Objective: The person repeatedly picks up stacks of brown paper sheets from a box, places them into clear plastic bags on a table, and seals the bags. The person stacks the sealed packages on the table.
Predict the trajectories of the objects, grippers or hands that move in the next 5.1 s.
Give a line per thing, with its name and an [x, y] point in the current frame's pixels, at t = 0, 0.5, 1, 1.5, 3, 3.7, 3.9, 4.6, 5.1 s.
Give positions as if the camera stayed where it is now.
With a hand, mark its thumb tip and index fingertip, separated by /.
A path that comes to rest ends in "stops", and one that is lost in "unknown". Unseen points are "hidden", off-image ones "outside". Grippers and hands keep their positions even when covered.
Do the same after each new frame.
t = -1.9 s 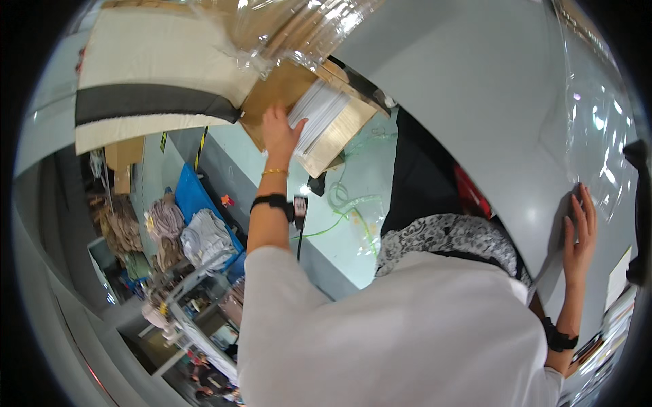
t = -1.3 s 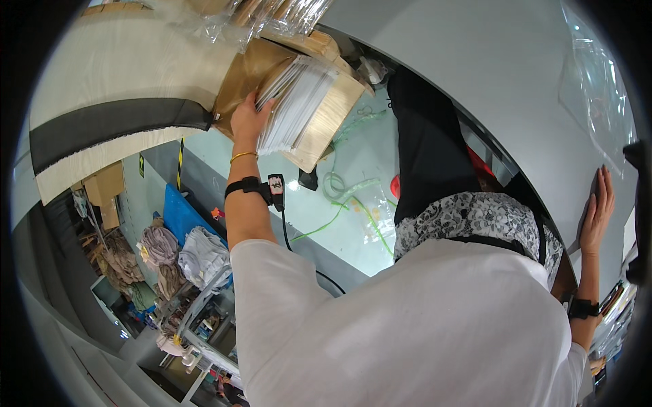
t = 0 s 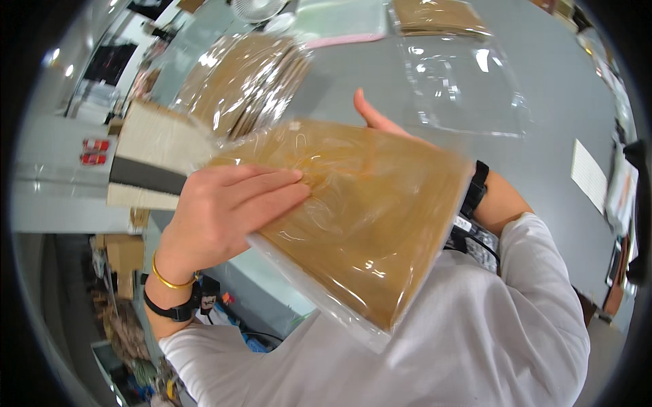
stack of brown sheets in zip sleeves: [351, 219] [517, 189] [483, 184] [498, 147] [489, 119] [477, 105] [478, 113] [465, 83] [459, 71]
left hand: [270, 215]/[283, 194] [440, 116]/[457, 76] [451, 79]/[452, 69] [431, 99]/[427, 99] [460, 144]/[459, 149] [491, 189]/[491, 144] [488, 187]/[479, 147] [481, 183]/[474, 141] [471, 191]/[467, 151]
right hand: [358, 101]/[326, 138] [546, 193]/[542, 174] [510, 172]/[507, 162] [535, 153]/[523, 148] [508, 173]/[500, 131] [506, 136]/[501, 109] [498, 141]/[494, 115] [485, 115]/[481, 94] [473, 105]/[464, 79]

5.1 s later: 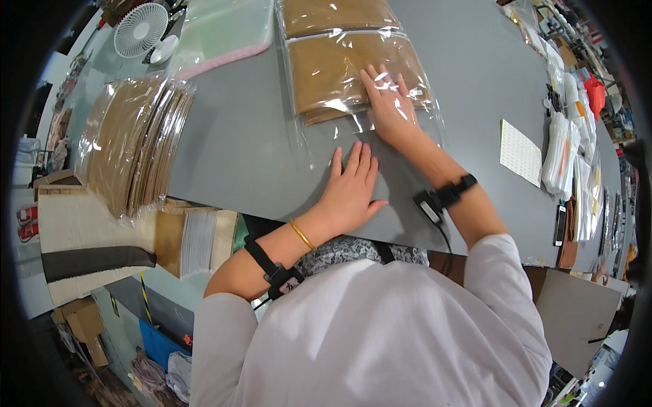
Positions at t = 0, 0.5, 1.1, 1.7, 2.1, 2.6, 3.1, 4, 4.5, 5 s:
stack of brown sheets in zip sleeves: [354, 73] [349, 62] [354, 71] [352, 71] [351, 69] [351, 69] [351, 69] [336, 77] [337, 82] [344, 83]
clear plastic bag with brown sheets: [351, 53] [350, 60] [356, 76] [356, 73] [352, 82] [358, 77] [348, 78] [339, 60] [340, 62] [326, 72]
left hand: [384, 201]/[374, 160] [384, 203]/[374, 158] [383, 202]/[376, 157] [382, 201]/[380, 158] [318, 116]/[320, 100] unknown
right hand: [375, 105]/[363, 77] [348, 111]/[340, 102] [345, 82]/[344, 83] [344, 83]/[334, 103] [359, 156]/[353, 149] [391, 178]/[389, 174] [468, 148]/[456, 122] [412, 80]/[405, 92] [426, 89]/[429, 86] [417, 44]/[410, 52]

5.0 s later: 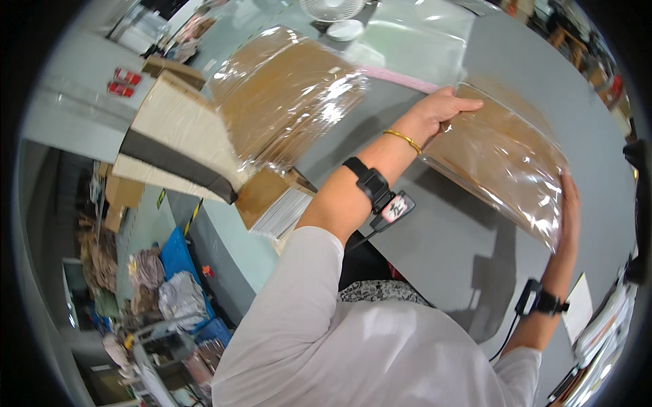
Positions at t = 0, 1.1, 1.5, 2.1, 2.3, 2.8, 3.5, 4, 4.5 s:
stack of brown sheets in zip sleeves: [494, 163] [347, 86] hidden hidden hidden hidden hidden hidden hidden
clear plastic bag with brown sheets: [494, 153] [275, 79] stops
stack of brown sheets in zip sleeves: hidden [261, 184] [278, 183] [278, 183] [277, 183] [275, 183] [234, 212] [277, 235] [278, 256]
left hand: [482, 102]/[470, 95] [224, 146]/[226, 136] [289, 200]/[277, 188] [292, 200]/[277, 191] [290, 200]/[277, 190] [285, 197]/[276, 192] [233, 218]/[230, 216] [269, 265]/[262, 257] [283, 262]/[280, 254]
right hand: [565, 170]/[555, 170] outside [519, 182]/[518, 176] [529, 213]/[530, 202] [529, 214]/[530, 203] [529, 217]/[531, 206] [427, 213]/[422, 206] [303, 232]/[318, 201] [280, 254]/[286, 250]

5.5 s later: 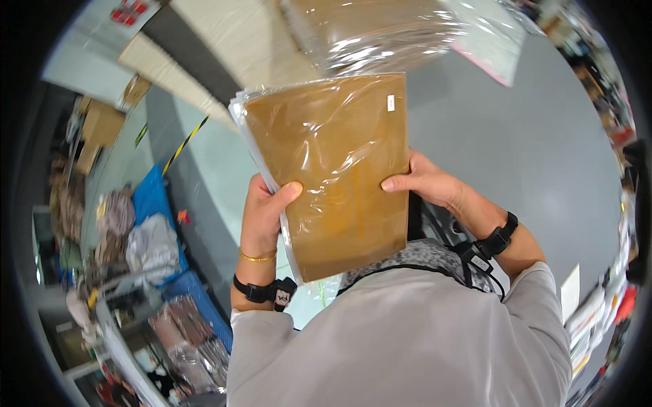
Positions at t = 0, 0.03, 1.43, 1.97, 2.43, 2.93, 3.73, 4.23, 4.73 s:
stack of brown sheets in zip sleeves: [331, 171] [348, 165] [510, 220] [542, 219] [514, 210] [515, 204] [542, 180] [537, 160] [527, 143]
clear plastic bag: hidden hidden [471, 28] [520, 82] [525, 119] [514, 117] [512, 107] [519, 99] [525, 104]
left hand: [294, 188]/[299, 174] [312, 177]/[318, 163] [450, 45]/[448, 41] [505, 93]/[505, 89] [509, 159]/[521, 151] [468, 138]/[463, 129] [485, 134]/[480, 132] [492, 127]/[486, 123] [502, 149]/[496, 151]
right hand: [383, 186]/[366, 157] [400, 186]/[384, 149] [522, 243]/[523, 238] [548, 243]/[551, 232] [532, 225]/[530, 219] [533, 220]/[529, 216] [511, 188]/[539, 165] [500, 165]/[518, 137] [520, 185]/[527, 152]

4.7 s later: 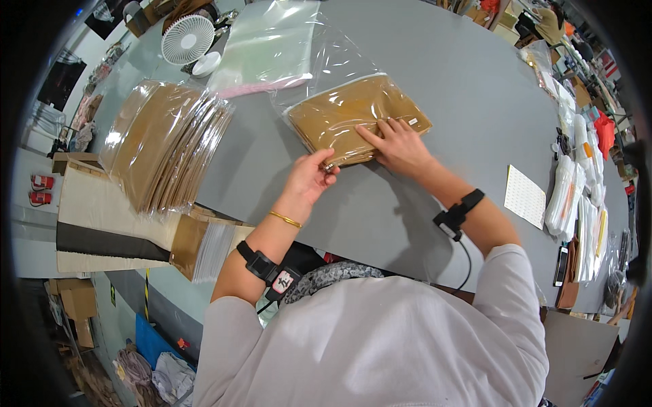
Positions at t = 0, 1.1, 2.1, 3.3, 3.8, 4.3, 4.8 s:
stack of brown sheets in zip sleeves: [354, 118] [371, 111] [391, 138] [339, 64] [346, 74] stops
clear plastic bag: [334, 83] [359, 86] [379, 106] [364, 104] [364, 147] stops
left hand: [331, 149]/[330, 153] [393, 189]/[377, 153] [401, 221]/[403, 193] [391, 214]/[399, 193] [211, 254]/[197, 244] [209, 253]/[195, 246] [209, 247]/[201, 241]
right hand: [382, 157]/[362, 125] [378, 128]/[376, 113] [399, 170]/[391, 149] [364, 91]/[348, 70] [458, 194]/[454, 172] [469, 211]/[467, 194] [471, 212]/[469, 195]

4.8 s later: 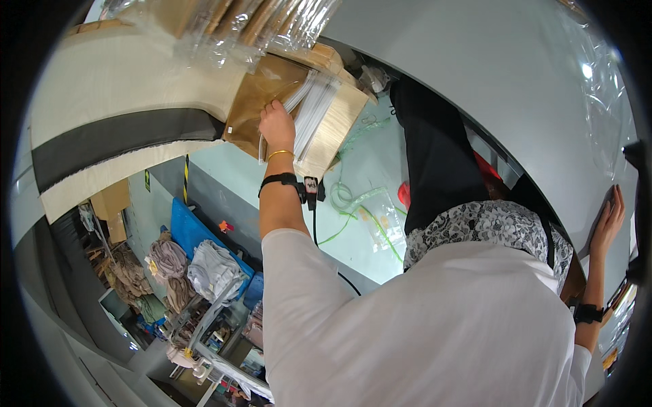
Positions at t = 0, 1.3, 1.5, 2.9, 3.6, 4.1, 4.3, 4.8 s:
clear plastic bag: [596, 86] [596, 86] hidden [586, 50] [586, 55] hidden [581, 50] [569, 61]
stack of brown sheets in zip sleeves: [270, 102] [611, 244] [604, 243] [610, 173] [633, 193] [632, 177] [589, 135] [600, 187]
right hand: [611, 202]/[616, 186] [628, 243]/[628, 211] [623, 243]/[621, 216] [630, 193]/[624, 174] [565, 159]/[585, 131] [581, 127]/[590, 110] unknown

